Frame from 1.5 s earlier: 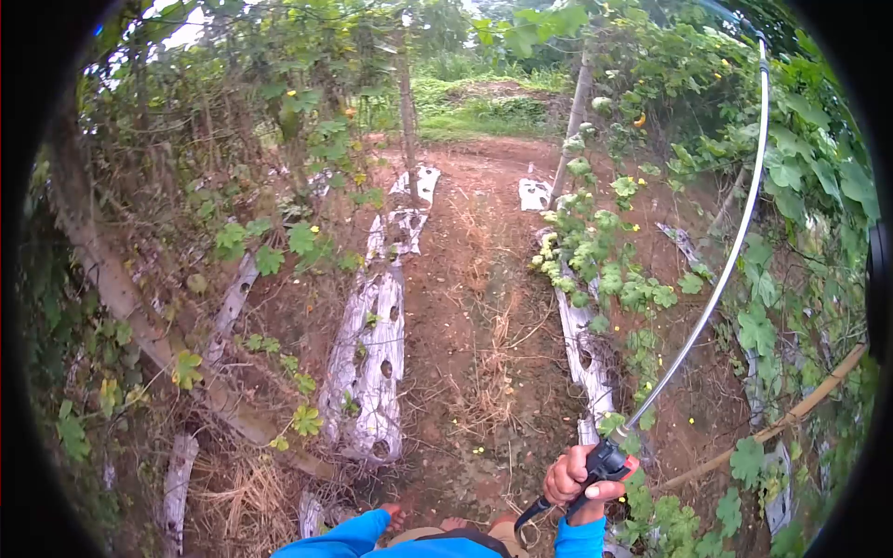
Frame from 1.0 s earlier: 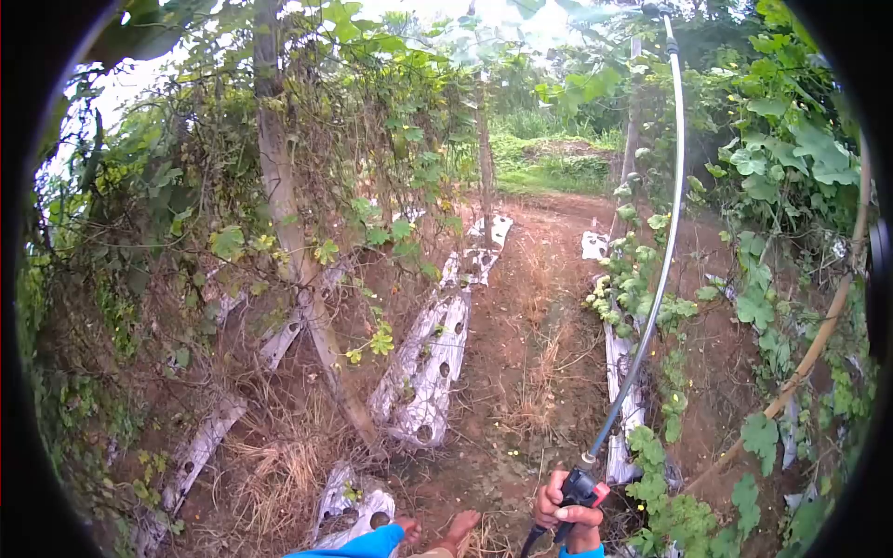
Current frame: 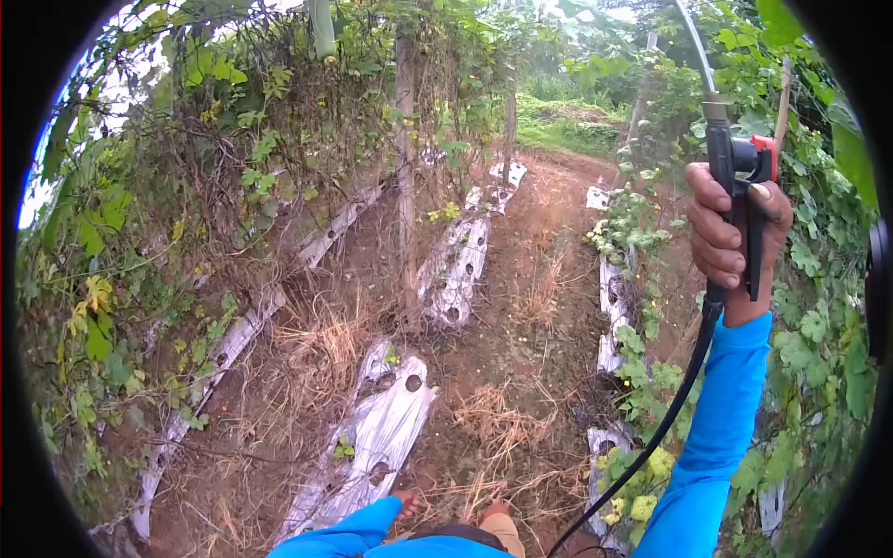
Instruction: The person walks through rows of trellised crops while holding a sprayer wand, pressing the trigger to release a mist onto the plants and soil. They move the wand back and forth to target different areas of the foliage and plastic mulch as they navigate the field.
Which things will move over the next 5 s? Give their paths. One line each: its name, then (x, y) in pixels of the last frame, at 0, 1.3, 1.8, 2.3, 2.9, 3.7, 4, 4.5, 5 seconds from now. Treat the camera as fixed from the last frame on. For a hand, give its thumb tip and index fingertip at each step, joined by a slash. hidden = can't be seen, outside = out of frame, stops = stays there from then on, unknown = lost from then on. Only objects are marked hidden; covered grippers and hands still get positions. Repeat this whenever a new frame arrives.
metal sprayer wand with black and red trigger handle: (714, 112) outside hidden hidden hidden hidden hidden hidden hidden
left hand: (415, 498)/(418, 503) outside outside unknown

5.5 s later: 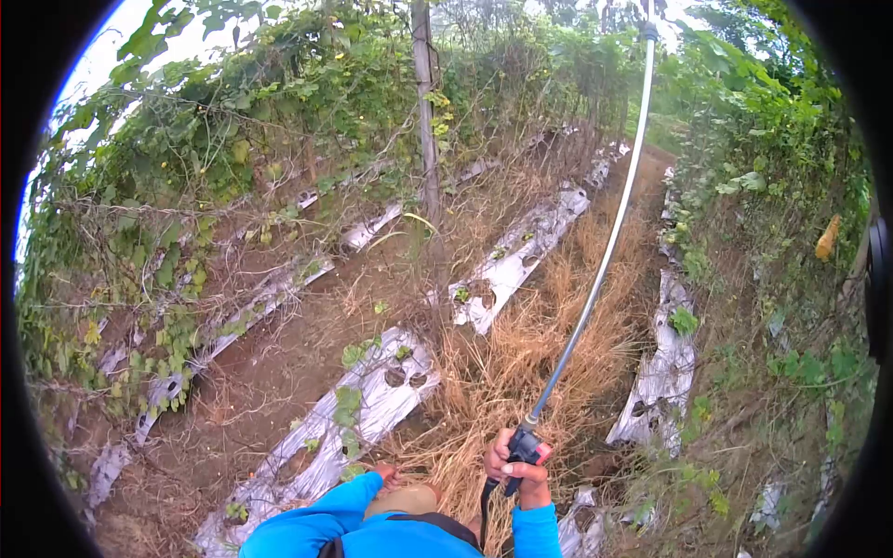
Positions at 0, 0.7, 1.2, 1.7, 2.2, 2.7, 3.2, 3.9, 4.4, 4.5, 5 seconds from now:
left hand: (397, 469)/(399, 478) (325, 527)/(326, 533) outside outside outside outside outside unknown

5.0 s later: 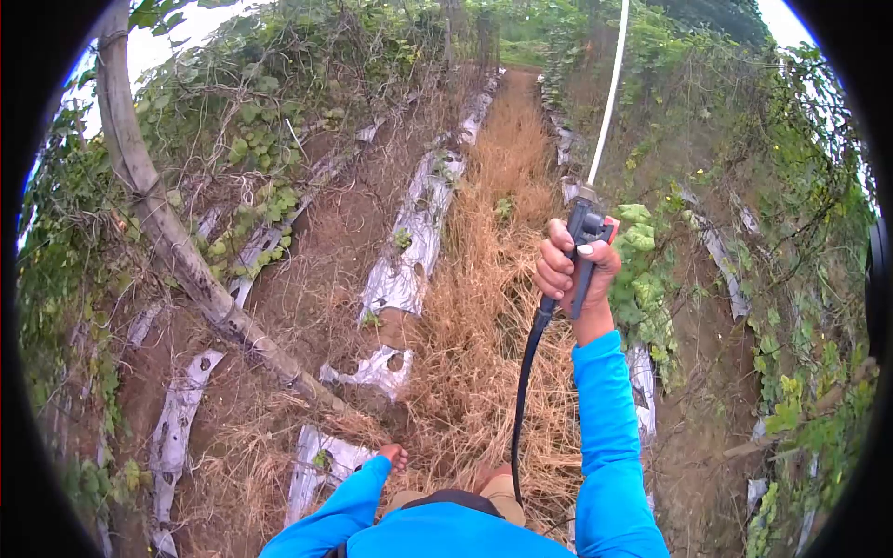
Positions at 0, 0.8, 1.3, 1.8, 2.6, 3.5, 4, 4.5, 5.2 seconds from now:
metal sprayer wand with black and red trigger handle: (597, 156) outside hidden hidden hidden hidden hidden hidden hidden
left hand: (403, 448)/(406, 454) outside outside outside outside unknown
right hand: (591, 247)/(576, 247) outside unknown

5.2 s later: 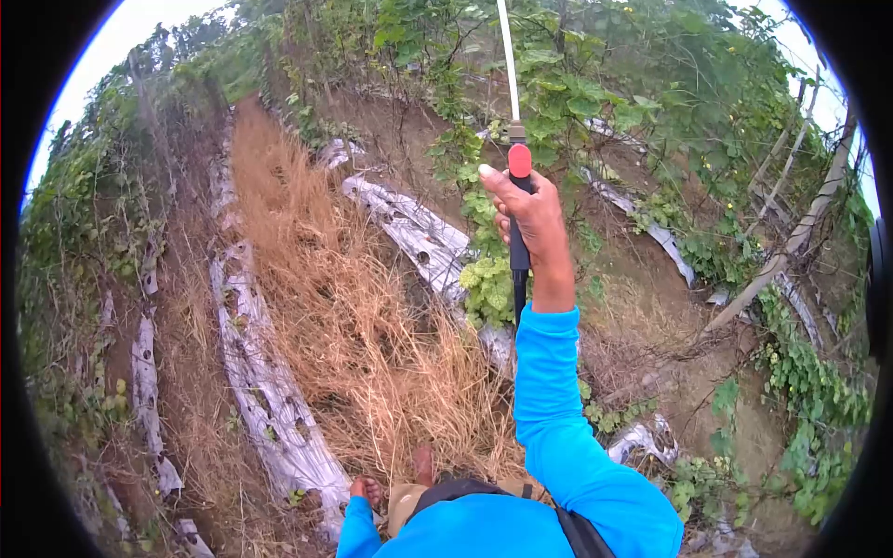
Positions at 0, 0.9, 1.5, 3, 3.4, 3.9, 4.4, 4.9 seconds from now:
metal sprayer wand with black and red trigger handle: (515, 112) (770, 400) (773, 494) hidden hidden hidden hidden hidden
left hand: (366, 479)/(373, 481) outside outside outside unknown
right hand: (484, 172)/(498, 184) (708, 498)/(719, 489) outside/(734, 555) unknown

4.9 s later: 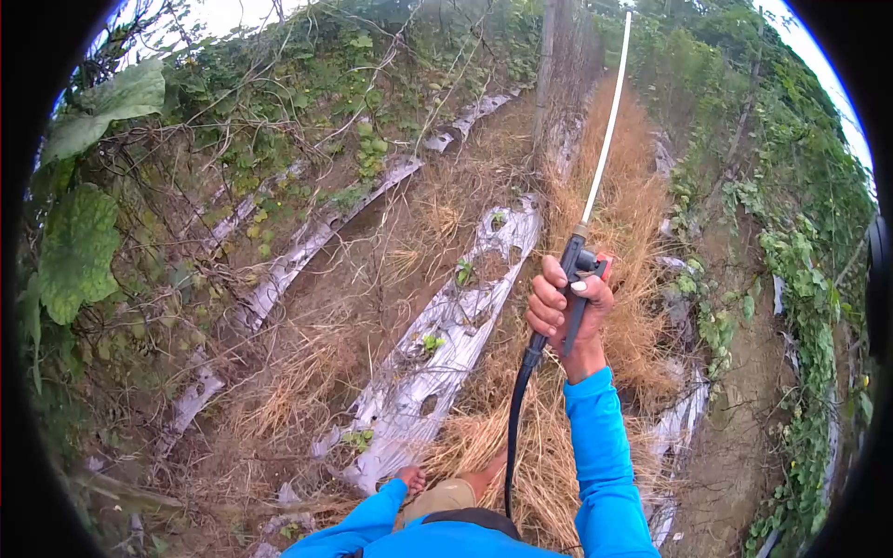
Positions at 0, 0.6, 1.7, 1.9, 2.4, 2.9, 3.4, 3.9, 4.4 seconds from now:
metal sprayer wand with black and red trigger handle: (594, 190) (473, 237) outside hidden hidden hidden hidden hidden hidden
left hand: (420, 470)/(423, 476) (401, 502)/(404, 509) outside outside outside outside unknown
right hand: (583, 282)/(567, 282) (468, 449)/(466, 416) outside unknown

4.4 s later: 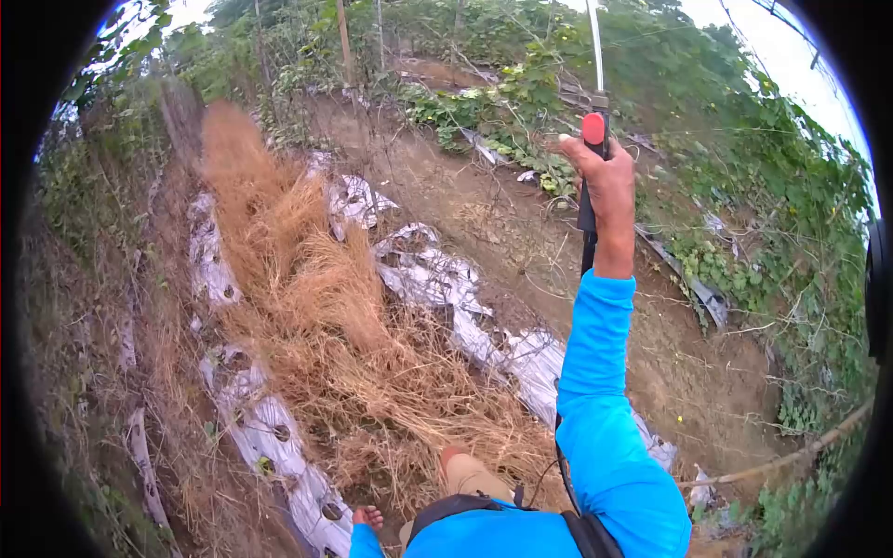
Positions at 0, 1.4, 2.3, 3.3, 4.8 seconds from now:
metal sprayer wand with black and red trigger handle: (600, 84) (762, 456) hidden hidden hidden
left hand: (366, 504)/(371, 506) outside outside outside unknown
right hand: (563, 140)/(573, 153) (728, 518)/(730, 508) unknown

